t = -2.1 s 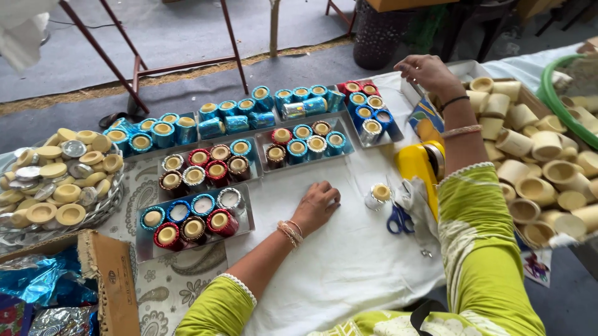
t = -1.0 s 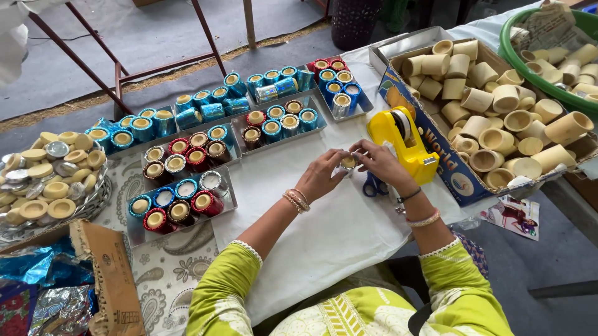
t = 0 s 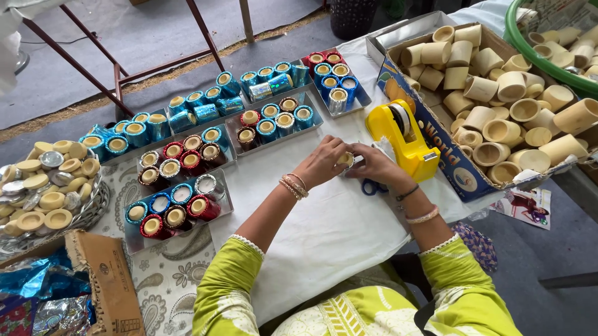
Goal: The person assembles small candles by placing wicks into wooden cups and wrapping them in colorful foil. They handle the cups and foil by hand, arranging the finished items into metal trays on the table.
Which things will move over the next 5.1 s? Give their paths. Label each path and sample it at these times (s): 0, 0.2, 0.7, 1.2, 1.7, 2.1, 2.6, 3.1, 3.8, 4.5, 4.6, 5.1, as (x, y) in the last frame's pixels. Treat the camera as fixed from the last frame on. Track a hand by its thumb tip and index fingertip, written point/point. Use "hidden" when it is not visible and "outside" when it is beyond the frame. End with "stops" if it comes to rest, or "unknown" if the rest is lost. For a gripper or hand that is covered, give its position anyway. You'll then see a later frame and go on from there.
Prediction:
round wooden lid: (345, 160) (344, 160) (344, 162) (342, 161) (342, 160) (342, 159) (343, 159) (341, 159) (340, 154) (342, 155) (348, 149) (347, 201)
left hand: (346, 165)/(349, 150) (347, 166)/(349, 149) (344, 169)/(348, 153) (344, 164)/(346, 152) (339, 149)/(343, 148) (339, 160)/(340, 150) (342, 164)/(342, 162) (342, 165)/(344, 154) (330, 149)/(332, 139) (130, 125)/(135, 121) (80, 137)/(88, 132) (81, 201)/(68, 189)
right hand: (345, 176)/(340, 151) (343, 176)/(341, 154) (341, 175)/(340, 157) (340, 175)/(339, 153) (338, 176)/(339, 155) (338, 175)/(339, 155) (339, 176)/(338, 155) (338, 173)/(339, 152) (343, 169)/(344, 139) (344, 158)/(343, 147) (349, 154)/(350, 143) (349, 202)/(342, 194)

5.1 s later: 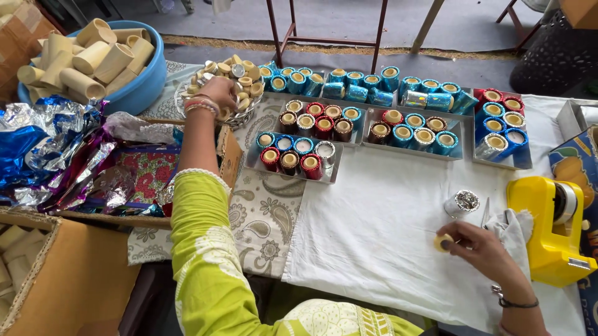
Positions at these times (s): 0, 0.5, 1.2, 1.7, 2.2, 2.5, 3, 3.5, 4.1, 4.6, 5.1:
small silver tealight disc: hidden hidden hidden hidden (351, 82) (436, 159) (457, 190) (461, 192) stops
left hand: (235, 110)/(232, 96) (246, 100)/(254, 98) (223, 54)/(222, 40) (236, 72)/(235, 66) (352, 88)/(347, 80) (434, 173)/(448, 149) (451, 202)/(469, 177) (447, 195)/(463, 188) (449, 205)/(460, 199) (446, 206)/(453, 193) (444, 194)/(454, 177)
right hand: (445, 244)/(442, 233) (444, 248)/(438, 237) (442, 248)/(436, 242) (441, 248)/(433, 243) (436, 243)/(432, 237) (451, 224)/(451, 220) (476, 211)/(476, 204) (479, 210)/(471, 194) (476, 214)/(466, 200) (478, 209)/(472, 194) (482, 209)/(483, 188)

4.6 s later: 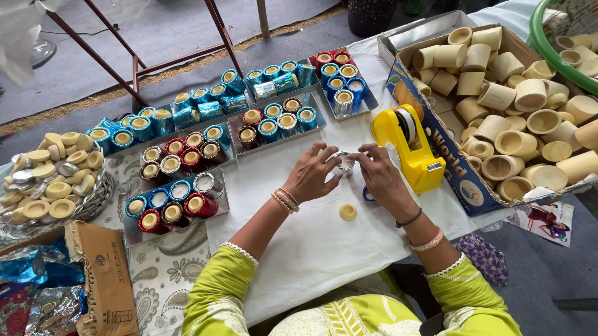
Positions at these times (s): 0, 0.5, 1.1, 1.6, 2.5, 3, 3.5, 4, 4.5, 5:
silver foil-wrapped cup: (345, 163) (344, 165) (347, 161) (367, 91) (323, 78) (325, 80) (315, 81) stops
small silver tealight disc: (345, 160) (344, 160) (348, 158) (368, 88) (323, 75) (324, 77) (314, 74) stops
left hand: (338, 176)/(338, 162) (331, 167)/(330, 149) (319, 198)/(318, 177) (323, 198)/(322, 177) (324, 197)/(323, 175) (325, 198)/(324, 176) (324, 196)/(324, 175) (319, 194)/(319, 169) (316, 191)/(316, 168) (311, 184)/(304, 155)
right hand: (361, 166)/(351, 157) (363, 164)/(355, 147) (342, 172)/(344, 146) (362, 101)/(368, 77) (319, 86)/(325, 64) (322, 91)/(329, 63) (344, 207)/(342, 190) (411, 132)/(416, 121) (483, 99)/(498, 75) (344, 143)/(350, 112)

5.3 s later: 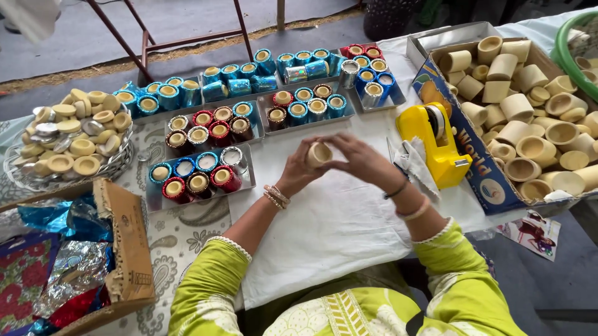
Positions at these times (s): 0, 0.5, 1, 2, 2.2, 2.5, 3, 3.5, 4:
bare wooden cup: (319, 154) (318, 155) (304, 152) (305, 155) (307, 159) (308, 159) (303, 158) stops
grey-white wiping rag: (417, 164) (407, 159) (303, 139) (325, 150) (315, 153) (333, 167) (316, 146) (321, 165) (309, 143)
left hand: (332, 169)/(321, 138) (328, 167)/(321, 145) (316, 155)/(304, 134) (318, 159)/(308, 142) (322, 168)/(314, 145) (319, 164)/(312, 147) (315, 163)/(305, 140) (314, 161)/(311, 142) (317, 169)/(311, 141)
right hand: (326, 165)/(325, 137) (424, 159)/(420, 155) (315, 156)/(310, 147) (329, 144)/(335, 142) (318, 168)/(309, 156) (321, 163)/(324, 157) (314, 170)/(310, 161) (323, 163)/(318, 157) (313, 162)/(311, 154)

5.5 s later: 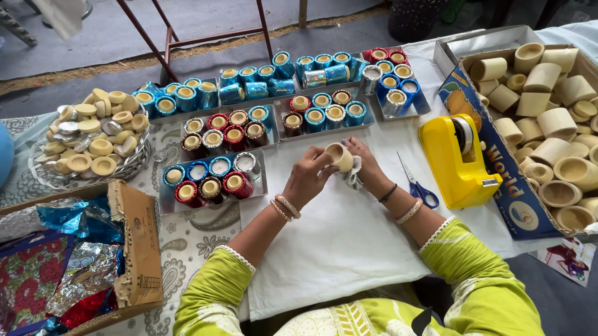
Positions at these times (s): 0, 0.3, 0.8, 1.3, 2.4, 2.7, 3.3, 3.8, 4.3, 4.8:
silver foil-wrapped cup: (370, 79) (370, 79) (370, 79) (370, 79) (370, 79) (370, 79) (370, 79) (370, 79) (370, 79) (327, 88)
small silver tealight disc: (372, 73) (372, 73) (372, 73) (372, 73) (372, 73) (372, 73) (372, 73) (363, 76) (355, 80) (346, 83)
bare wooden cup: (338, 157) (318, 150) (313, 148) stops
metal tray of mostly blue candles: (323, 115) (323, 115) (323, 115) (323, 115) (323, 115) (323, 115) (328, 116) (298, 121) stops
metal tray of mostly red and brown candles: (228, 133) (228, 133) (228, 133) (228, 133) (203, 134) stops
left hand: (336, 169)/(333, 159) (325, 162)/(318, 155) (320, 163)/(315, 144) (284, 148)/(286, 140) (252, 131)/(257, 132) (247, 133)/(251, 131) (276, 134)/(281, 137) (253, 139)/(254, 138) (306, 174)/(306, 173) (334, 194)/(330, 191)
right hand: (347, 141)/(342, 146) (352, 135)/(352, 145) (342, 150)/(340, 150) (334, 154)/(334, 149) (333, 155)/(333, 151) (334, 155)/(334, 150) (363, 129)/(371, 112) (347, 134)/(343, 117) (373, 103)/(354, 89) (343, 99)/(347, 75)

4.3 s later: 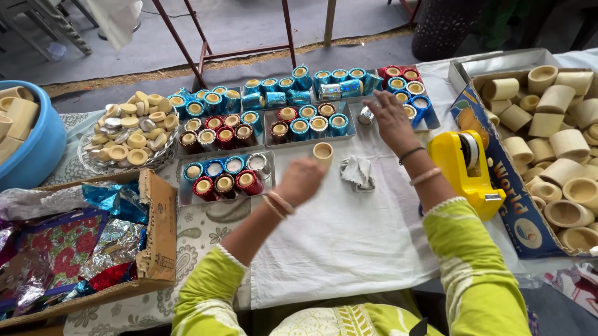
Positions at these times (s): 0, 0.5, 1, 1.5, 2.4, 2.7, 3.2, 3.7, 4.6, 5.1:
silver foil-wrapped cup: (367, 115) (333, 90) (239, 99) (253, 106) (257, 102) (260, 104) stops
small silver tealight disc: (368, 92) (359, 94) (269, 101) (273, 106) hidden hidden (268, 103) stops
grey-white wiping rag: (357, 174) (357, 174) (357, 174) (357, 174) (357, 174) (357, 174) (357, 174) (357, 174) (338, 159) (318, 155)
left hand: (316, 177)/(315, 176) (341, 198)/(338, 195) (344, 199)/(341, 197) (345, 201)/(345, 197) (346, 198)/(344, 196) (347, 198)/(342, 195) (346, 197)/(344, 194) (343, 197)/(339, 194) (319, 159)/(313, 150) (327, 166)/(325, 156)
right hand: (384, 114)/(366, 100) (356, 109)/(361, 87) (267, 119)/(269, 97) (269, 124)/(272, 102) (263, 113)/(271, 98) (273, 116)/(265, 99) (279, 120)/(262, 91) (326, 126)/(318, 105) (349, 142)/(343, 133) (320, 159)/(314, 144)

